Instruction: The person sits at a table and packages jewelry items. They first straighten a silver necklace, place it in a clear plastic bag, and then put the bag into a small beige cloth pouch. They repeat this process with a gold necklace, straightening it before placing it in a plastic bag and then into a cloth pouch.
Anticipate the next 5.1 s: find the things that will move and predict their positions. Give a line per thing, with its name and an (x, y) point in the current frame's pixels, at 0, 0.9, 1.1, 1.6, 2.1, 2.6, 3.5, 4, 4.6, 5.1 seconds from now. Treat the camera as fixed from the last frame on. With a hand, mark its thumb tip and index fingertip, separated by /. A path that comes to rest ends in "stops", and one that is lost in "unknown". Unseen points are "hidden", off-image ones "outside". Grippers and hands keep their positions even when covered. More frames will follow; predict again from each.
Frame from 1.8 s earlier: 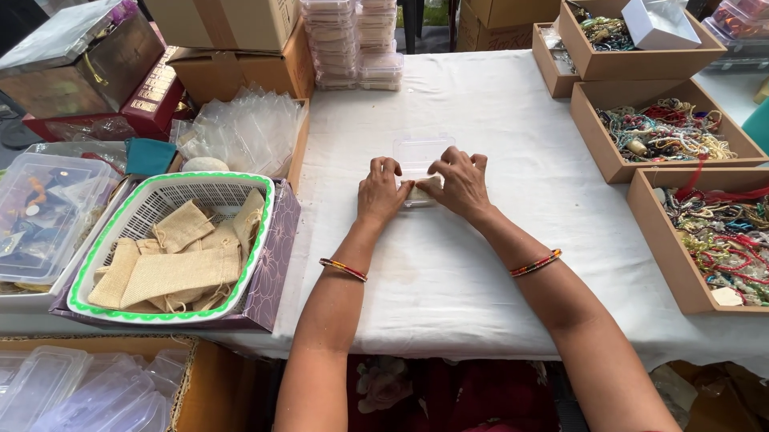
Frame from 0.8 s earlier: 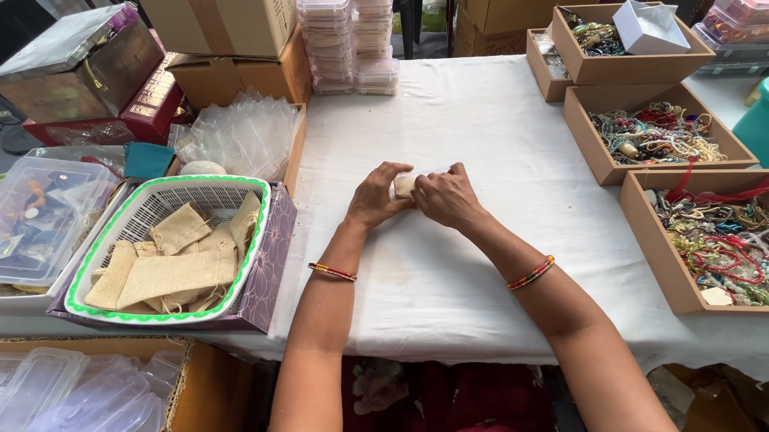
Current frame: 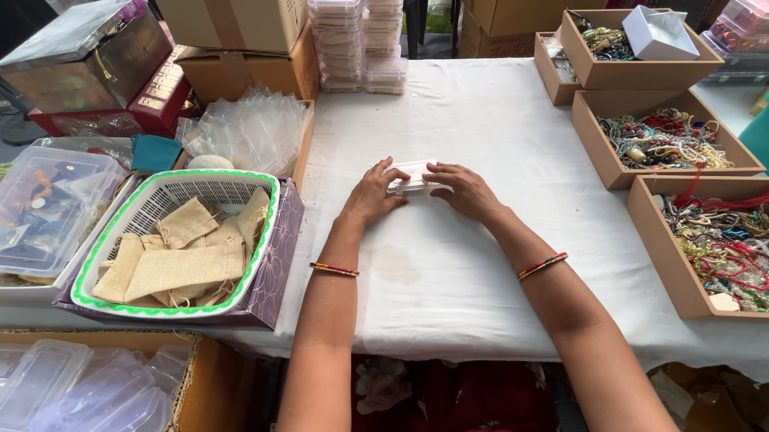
small clear plastic box with beige pouch: (413, 175) (417, 118) (396, 88) (365, 79) (384, 68) stops
gold cord necklace with pendant: hidden hidden hidden hidden hidden hidden hidden hidden (718, 221) (481, 204)
gold cord with small dark bead: hidden hidden hidden hidden hidden hidden hidden hidden (728, 189) (491, 163)
dark cord with red ornament: hidden hidden hidden hidden hidden hidden hidden hidden (726, 184) (464, 134)
left hand: (406, 204)/(409, 180) (423, 197)/(410, 182) (429, 200)/(417, 186) (428, 200)/(416, 196) (423, 200)/(410, 186) (422, 182)/(411, 173) (443, 199)/(436, 187) (443, 202)/(436, 187) (445, 199)/(437, 185) (402, 162)/(399, 155)
right hand: (431, 194)/(423, 179) (430, 128)/(424, 111) (407, 89)/(403, 79) (375, 84)/(370, 75) (421, 107)/(426, 93) (697, 133)/(727, 101) (746, 202)/(742, 203) (699, 229)/(693, 224) (735, 137)/(751, 139) (515, 77)/(514, 69)

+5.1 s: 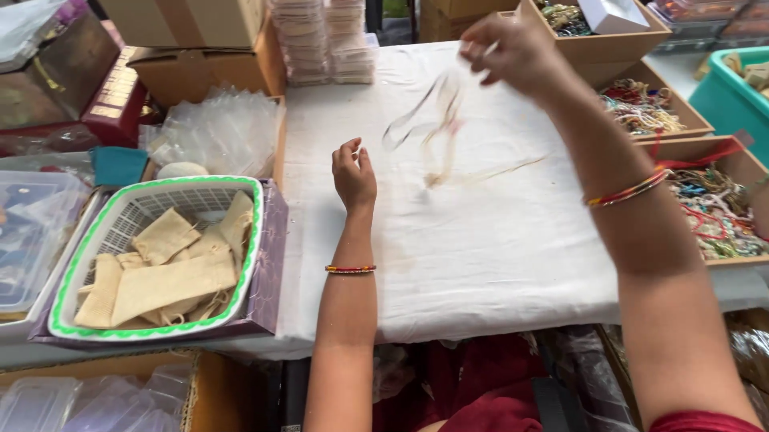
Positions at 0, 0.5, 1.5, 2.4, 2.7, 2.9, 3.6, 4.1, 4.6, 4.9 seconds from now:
gold cord necklace with pendant: (435, 179) (433, 187) (503, 129) (521, 158) (521, 158) (521, 158) (521, 158) (505, 156) (513, 101) (382, 177)
gold cord with small dark bead: (442, 138) (395, 194) (442, 142) (444, 153) (469, 148) stops
dark cord with red ornament: (421, 114) (397, 187) (364, 179) (380, 156) (418, 159) (426, 160) hidden hidden hidden hidden
left hand: (363, 148)/(359, 142) (401, 186)/(377, 181) (350, 139)/(346, 153) (383, 151)/(389, 137) (401, 154)/(404, 143) (392, 169)/(393, 172) (409, 178)/(400, 174) (418, 181)/(416, 172) (426, 171)/(428, 177) (389, 155)/(386, 174)
right hand: (465, 53)/(463, 44) (420, 185)/(423, 173) (517, 110)/(518, 112) (437, 167)/(438, 141) (433, 148)/(430, 156) (462, 137)/(461, 149) (554, 108)/(581, 98) (481, 155)/(480, 148) (509, 99)/(518, 89) (504, 130)/(503, 121)

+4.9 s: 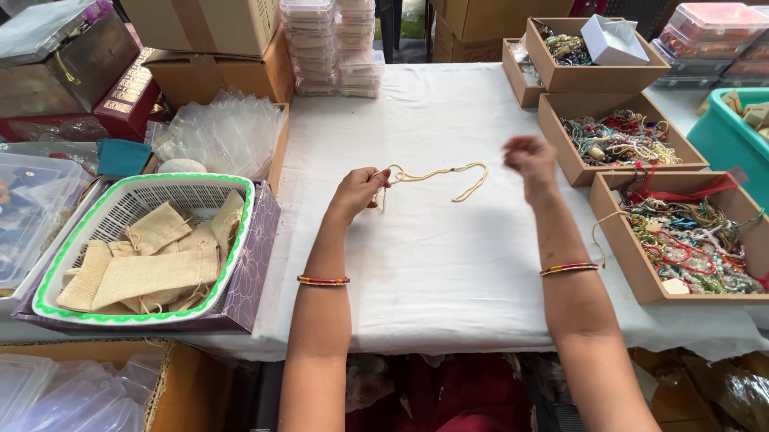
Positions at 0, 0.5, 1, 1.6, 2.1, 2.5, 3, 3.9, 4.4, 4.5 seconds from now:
gold cord necklace with pendant: (380, 192) (365, 200) (365, 200) (365, 200) (365, 200) (365, 200) (431, 187) (424, 183) (447, 186) (446, 184)
gold cord with small dark bead: (452, 169) (426, 178) (427, 175) (455, 164) (460, 167) (447, 179) stops
left hand: (395, 170)/(392, 189) (427, 192)/(420, 185) (424, 177)/(428, 190) (342, 158)/(347, 162) (357, 165)/(355, 167) (358, 169)/(353, 174) (411, 196)/(413, 203) (405, 192)/(404, 199) (363, 189)/(356, 192) (356, 187)/(353, 188)
right hand: (510, 151)/(510, 142) (436, 190)/(438, 185) (425, 186)/(431, 169) (478, 169)/(479, 164) (519, 161)/(522, 162) (432, 202)/(423, 188) (431, 184)/(435, 174) (461, 161)/(464, 162) (505, 174)/(509, 173) (504, 176)/(509, 176)

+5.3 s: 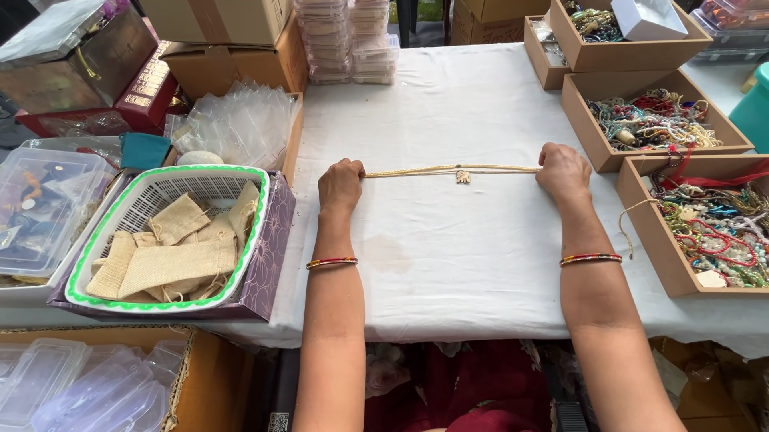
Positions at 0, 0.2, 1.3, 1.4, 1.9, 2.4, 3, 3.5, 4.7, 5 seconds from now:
left hand: (355, 175)/(362, 176) (349, 175)/(357, 177) (355, 175)/(357, 173) (359, 172)/(358, 172) (412, 182)/(380, 153) (407, 178)/(375, 147) (404, 180)/(381, 151) (401, 175)/(380, 152) (368, 174)/(363, 174) (346, 167)/(342, 170)
right hand: (544, 175)/(541, 163) (546, 168)/(540, 167) (549, 165)/(541, 157) (547, 168)/(537, 155) (477, 168)/(492, 144) (538, 149)/(552, 124) (496, 161)/(491, 159) (530, 163)/(517, 164) (563, 165)/(556, 155) (560, 161)/(557, 153)

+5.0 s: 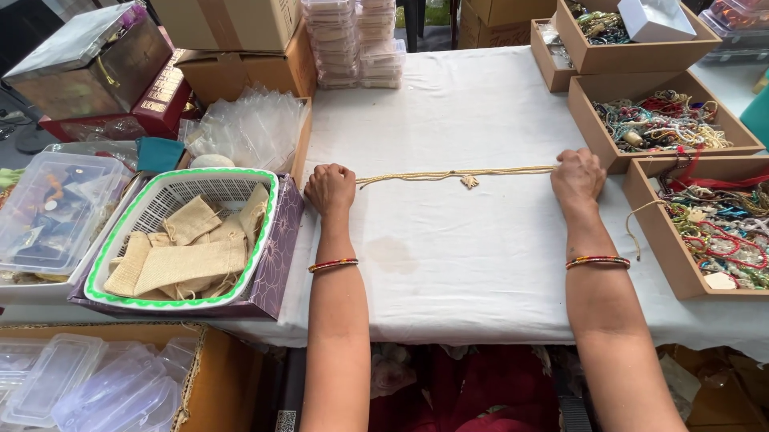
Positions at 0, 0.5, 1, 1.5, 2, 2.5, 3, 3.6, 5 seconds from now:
gold cord necklace with pendant: (469, 179) (463, 179) (466, 181) (466, 182) (468, 184) (470, 181) (466, 180) (461, 176) (444, 192)
gold cord with small dark bead: (459, 173) (454, 173) (455, 175) (455, 176) (458, 177) (466, 176) (463, 174) (444, 176) (446, 190)
left hand: (349, 174)/(345, 176) (362, 177)/(343, 161) (361, 183)/(358, 184) (364, 175)/(355, 184) (379, 166)/(357, 150) (374, 178)/(374, 173) (366, 179)/(362, 175) (422, 178)/(418, 178) (438, 193)/(437, 207)
right hand: (562, 167)/(559, 160) (514, 165)/(530, 150) (517, 166)/(534, 154) (501, 163)/(498, 182) (494, 178)/(507, 157) (538, 159)/(571, 144) (477, 183)/(490, 147) (447, 174)/(450, 185) (446, 177)/(450, 177)

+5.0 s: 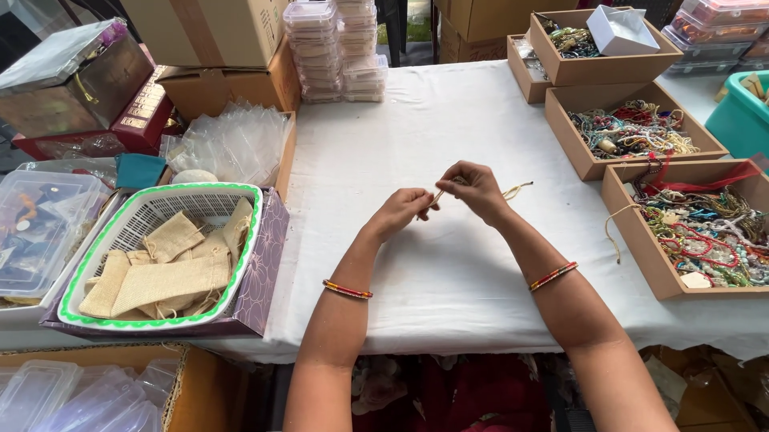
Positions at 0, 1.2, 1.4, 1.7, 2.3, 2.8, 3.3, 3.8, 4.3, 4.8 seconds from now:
gold cord necklace with pendant: (437, 198) (432, 204) (428, 188) (422, 186) (426, 191) (431, 196) (437, 204) (440, 214) (429, 203) (419, 197)
gold cord with small dark bead: (439, 196) (433, 197) (425, 182) (415, 179) (424, 184) (430, 193) (436, 199) (439, 207) (428, 196) (417, 187)
left hand: (432, 199)/(431, 212) (431, 184)/(440, 202) (422, 173)/(435, 189) (403, 167)/(422, 169) (421, 182)/(432, 185) (438, 197)/(436, 199) (436, 194)/(447, 199) (436, 188)/(448, 196) (426, 189)/(428, 198) (411, 183)/(419, 188)
right hand: (439, 183)/(442, 183) (441, 176)/(441, 181) (439, 174)/(439, 179) (427, 195)/(430, 198) (426, 194)/(424, 190) (435, 193)/(435, 190) (439, 189)/(431, 185) (440, 192)/(435, 189) (437, 188)/(429, 183) (441, 200)/(432, 182)

